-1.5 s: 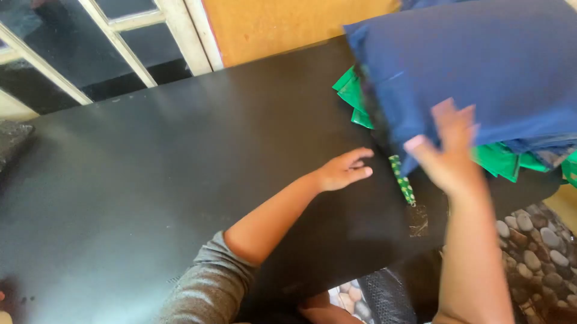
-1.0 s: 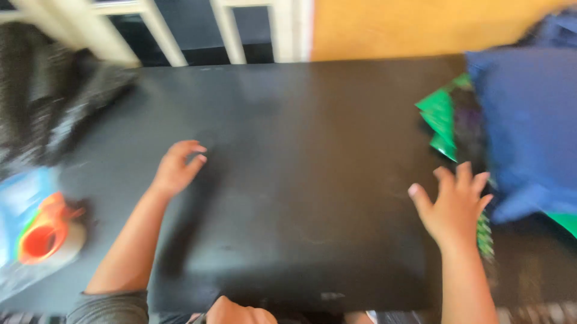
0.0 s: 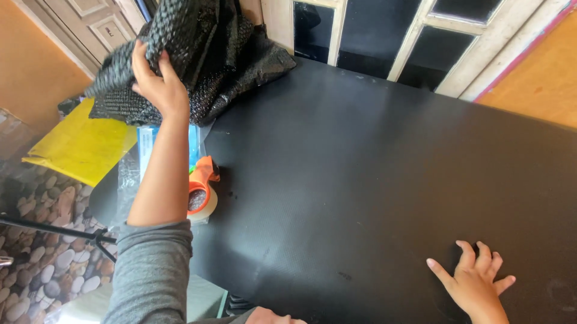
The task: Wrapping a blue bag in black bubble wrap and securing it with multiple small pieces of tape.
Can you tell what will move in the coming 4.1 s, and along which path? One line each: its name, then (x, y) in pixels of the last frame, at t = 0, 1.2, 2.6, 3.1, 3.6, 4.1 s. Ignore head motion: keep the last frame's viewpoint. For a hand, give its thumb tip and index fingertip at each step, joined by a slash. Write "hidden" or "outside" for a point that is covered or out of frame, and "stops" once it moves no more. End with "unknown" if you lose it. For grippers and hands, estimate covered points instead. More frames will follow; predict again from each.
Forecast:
black bubble wrap sheet: (162, 43) (419, 186) (386, 185) (405, 193) (388, 192) (369, 161)
left hand: (161, 54)/(153, 45) (347, 200)/(350, 187) (332, 170)/(335, 165) (380, 193)/(381, 176) (368, 179)/(359, 169) (354, 182)/(358, 189)
right hand: (431, 259)/(458, 243) (488, 229)/(501, 208) (457, 205)/(470, 195) (384, 254)/(394, 203) (461, 229)/(460, 224) (434, 198)/(441, 185)

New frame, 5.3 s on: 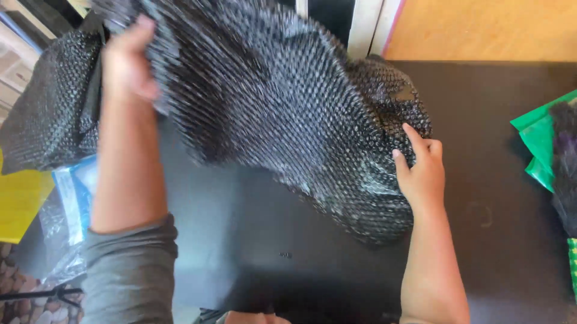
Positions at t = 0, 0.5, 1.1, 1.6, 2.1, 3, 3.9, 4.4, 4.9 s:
black bubble wrap sheet: (284, 112) (264, 176) (310, 182) (275, 169) (301, 181) (237, 148) (239, 133) (238, 137) (168, 149)
left hand: (151, 22)/(155, 10) (130, 159)/(111, 127) (207, 107)/(200, 113) (76, 125)/(76, 99) (162, 103)/(163, 112) (55, 92)/(57, 43) (136, 147)/(132, 145) (111, 135)/(107, 133) outside
right hand: (398, 152)/(406, 126) (356, 195)/(362, 180) (389, 187)/(412, 203) (362, 184)/(379, 191) (405, 194)/(419, 209) (330, 200)/(329, 161) (364, 145)/(365, 139) (361, 148)/(356, 141) (301, 198)/(309, 155)

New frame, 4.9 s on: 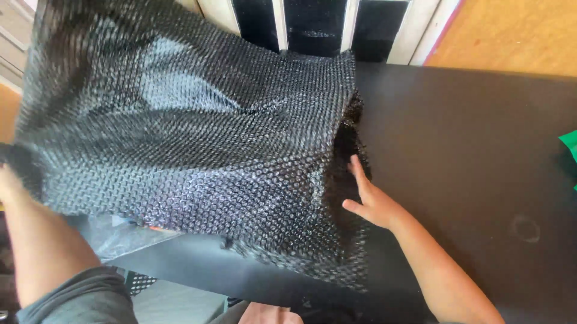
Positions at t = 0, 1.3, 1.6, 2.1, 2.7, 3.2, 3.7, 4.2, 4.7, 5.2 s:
black bubble wrap sheet: (198, 144) (318, 168) (343, 172) (368, 181) (366, 181) (383, 178) stops
blue fabric bag: hidden outside outside outside outside outside outside outside outside (523, 135)
left hand: outside (193, 153)/(187, 142) (289, 210)/(283, 165) (324, 200)/(311, 164) (346, 240)/(343, 188) (368, 175)/(347, 136) (475, 275)/(477, 223) (497, 258)/(469, 223) (573, 271)/(489, 203) (357, 181)/(345, 159)
right hand: (343, 202)/(351, 160) (535, 200)/(573, 188) (540, 192)/(563, 166) outside outside outside outside outside unknown

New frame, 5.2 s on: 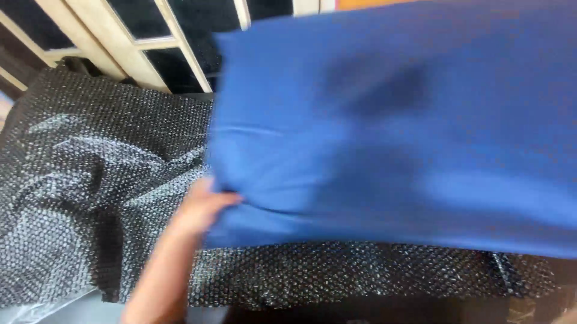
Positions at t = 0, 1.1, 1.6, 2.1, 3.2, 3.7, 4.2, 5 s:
black bubble wrap sheet: (194, 176) (261, 272) (306, 271) (296, 274) (296, 274) (296, 274) (239, 297) (145, 267)
blue fabric bag: (406, 131) (267, 173) (314, 172) (312, 174) (321, 179) (316, 179) (302, 187) (302, 187)
left hand: (245, 198)/(241, 180) (168, 203)/(152, 184) (229, 213)/(210, 191) (211, 233)/(198, 202) (173, 245)/(168, 219) (58, 269)/(33, 260) (5, 318)/(10, 318) outside
right hand: (545, 221)/(559, 221) (541, 143)/(572, 115) outside (521, 197)/(537, 174) (421, 192)/(433, 177) (401, 196)/(411, 193) (319, 221)/(329, 191) (165, 269)/(152, 254)

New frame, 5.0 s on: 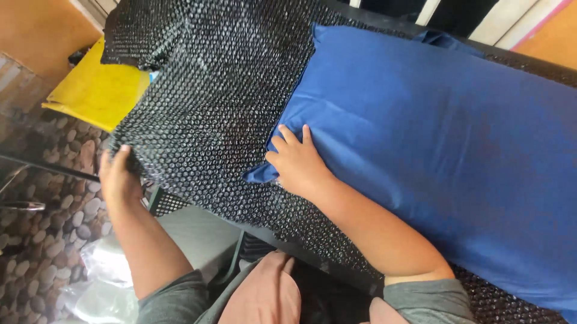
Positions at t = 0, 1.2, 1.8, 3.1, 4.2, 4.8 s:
black bubble wrap sheet: (243, 167) (329, 154) (336, 113) (443, 284) (478, 196) (441, 185)
left hand: (134, 136)/(114, 139) (322, 79)/(325, 74) outside (345, 167)/(366, 111) (368, 169)/(381, 112) (359, 188)/(379, 151)
right hand: (280, 179)/(271, 159) (379, 153)/(376, 123) (380, 151)/(378, 124) outside (435, 271)/(436, 269) (385, 252)/(383, 263)

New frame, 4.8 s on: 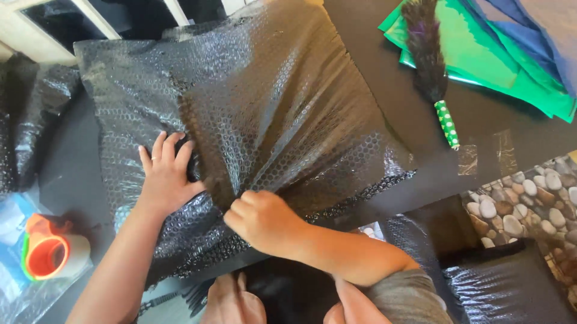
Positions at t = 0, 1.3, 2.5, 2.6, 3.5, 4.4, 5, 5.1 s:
left hand: (204, 182)/(193, 144) (208, 176)/(179, 126) (232, 191)/(206, 140) (232, 189)/(205, 139) (230, 188)/(206, 137) (237, 194)/(216, 155) (234, 198)/(217, 164) (246, 205)/(218, 164)
right hand: (230, 214)/(239, 222) (227, 137)/(217, 117) (170, 93)/(177, 94) (139, 76)/(158, 73) (171, 109)/(171, 91) (247, 195)/(234, 180) (233, 196)/(232, 190) (238, 201)/(231, 191)

